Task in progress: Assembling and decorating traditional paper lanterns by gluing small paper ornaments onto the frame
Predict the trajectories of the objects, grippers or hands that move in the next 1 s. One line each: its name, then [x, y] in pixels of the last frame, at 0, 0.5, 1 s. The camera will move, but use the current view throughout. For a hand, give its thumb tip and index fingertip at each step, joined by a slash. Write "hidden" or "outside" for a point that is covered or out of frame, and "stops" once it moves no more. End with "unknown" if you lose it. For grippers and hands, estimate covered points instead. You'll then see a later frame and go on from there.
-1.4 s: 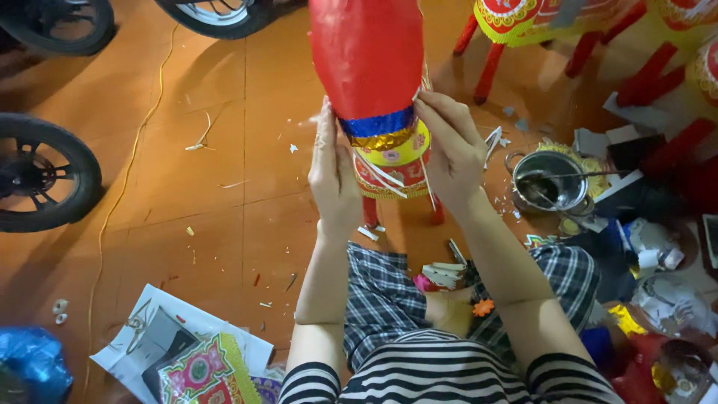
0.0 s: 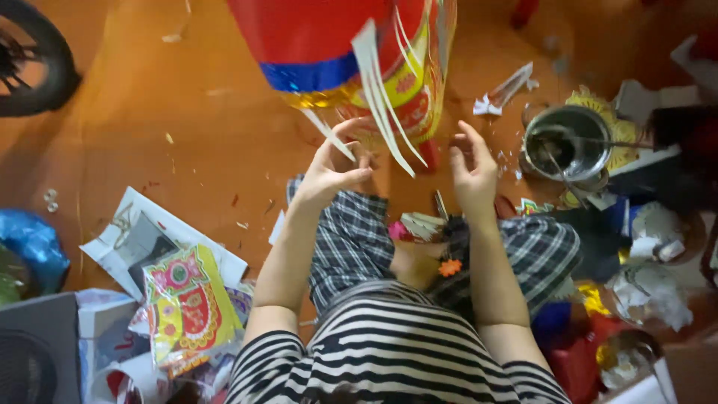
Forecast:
left hand: [371, 177]/[361, 120] [385, 225]/[389, 213] [381, 230]/[385, 223]
right hand: [453, 152]/[461, 126] [584, 234]/[588, 233] [634, 369]/[635, 369]

